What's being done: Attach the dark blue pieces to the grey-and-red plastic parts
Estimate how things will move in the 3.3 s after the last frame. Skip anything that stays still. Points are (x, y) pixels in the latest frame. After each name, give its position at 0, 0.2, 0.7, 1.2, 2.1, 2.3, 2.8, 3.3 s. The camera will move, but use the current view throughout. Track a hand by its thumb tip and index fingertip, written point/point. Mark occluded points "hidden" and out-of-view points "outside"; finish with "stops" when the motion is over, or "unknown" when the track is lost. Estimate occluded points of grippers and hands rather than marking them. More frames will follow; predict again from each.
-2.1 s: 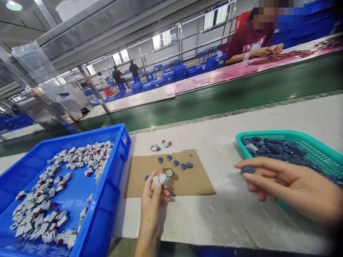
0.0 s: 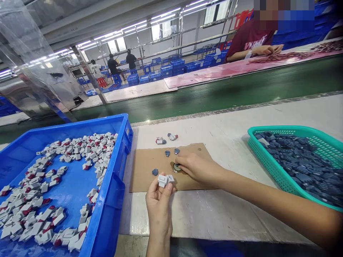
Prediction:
grey-and-red plastic part: (166, 180) (169, 181) (169, 182) (168, 183) (170, 184) (173, 185) (162, 180) (156, 177)
dark blue piece: (177, 163) (177, 164) (179, 166) (177, 175) (181, 178) (182, 179) (167, 173) (161, 172)
left hand: (171, 181)/(163, 174) (175, 182)/(167, 176) (177, 182)/(171, 181) (176, 183)/(170, 182) (178, 185)/(173, 183) (181, 186)/(175, 183) (167, 179)/(165, 174) (161, 177)/(158, 169)
right hand: (182, 165)/(182, 170) (183, 164)/(181, 168) (180, 166)/(178, 163) (179, 179)/(180, 173) (182, 182)/(184, 180) (186, 183)/(187, 184) (175, 190)/(165, 167) (167, 177)/(158, 166)

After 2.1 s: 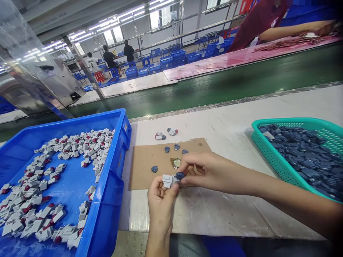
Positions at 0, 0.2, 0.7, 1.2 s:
grey-and-red plastic part: (169, 181) (172, 182) (161, 177) (155, 174)
dark blue piece: (180, 176) (181, 176) (166, 170) (159, 169)
left hand: (177, 182)/(172, 179) (180, 183)/(174, 180) (166, 176)/(164, 171) (160, 174)/(157, 166)
right hand: (181, 180)/(184, 177) (185, 181)/(187, 181) (174, 188)/(164, 164) (166, 174)/(156, 163)

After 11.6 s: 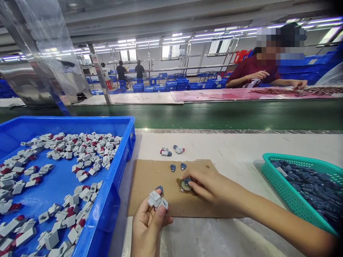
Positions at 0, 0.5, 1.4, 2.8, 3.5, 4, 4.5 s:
grey-and-red plastic part: (158, 201) (161, 205) (184, 201) (188, 207) (169, 196) (179, 203) (183, 200)
dark blue piece: (188, 181) (183, 184) (204, 190) (203, 203) (174, 190) (184, 196) (188, 199)
left hand: (166, 203)/(158, 190) (169, 207)/(160, 192) (197, 204)/(182, 190) (200, 211)/(188, 198) (174, 196)/(172, 188) (186, 202)/(185, 196) (192, 202)/(185, 203)
right hand: (191, 181)/(188, 184) (189, 184)/(190, 186) (208, 191)/(200, 186) (206, 207)/(198, 206) (178, 198)/(172, 180) (179, 207)/(177, 180) (180, 201)/(183, 195)

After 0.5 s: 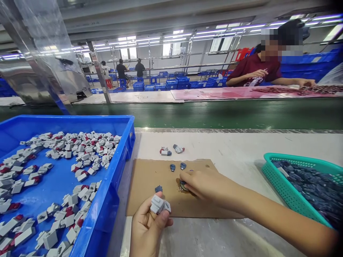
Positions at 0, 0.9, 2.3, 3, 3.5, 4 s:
grey-and-red plastic part: (160, 205) (184, 202) (187, 207) (169, 196) (179, 203) (183, 200)
dark blue piece: (183, 183) (204, 190) (203, 204) (174, 190) (184, 196) (188, 199)
left hand: (169, 207)/(159, 192) (197, 204)/(182, 190) (200, 212)/(188, 198) (174, 196)/(172, 188) (186, 202)/(184, 196) (192, 202)/(185, 203)
right hand: (189, 184)/(190, 185) (208, 192)/(200, 186) (206, 208)/(197, 206) (178, 198)/(171, 180) (178, 207)/(177, 180) (180, 201)/(183, 195)

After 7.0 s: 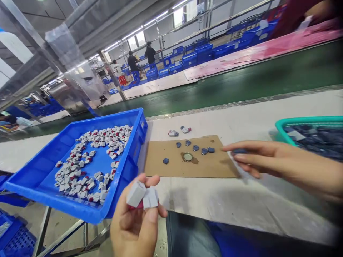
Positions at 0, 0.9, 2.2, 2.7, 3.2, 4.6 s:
grey-and-red plastic part: (143, 196) (171, 169) (168, 166) (168, 168) (170, 169) (163, 172)
dark blue piece: hidden (191, 153) (186, 156) (185, 158) (185, 153) (165, 164)
left hand: (157, 198)/(139, 179) (171, 168)/(160, 159) (170, 167)/(166, 163) (173, 167)/(167, 165) (175, 169)/(168, 165) (166, 173)/(163, 173)

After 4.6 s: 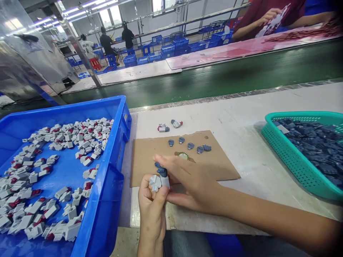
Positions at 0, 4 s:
left hand: (164, 184)/(159, 183) outside/(203, 215)
right hand: (163, 190)/(155, 158) (271, 162)/(246, 156)

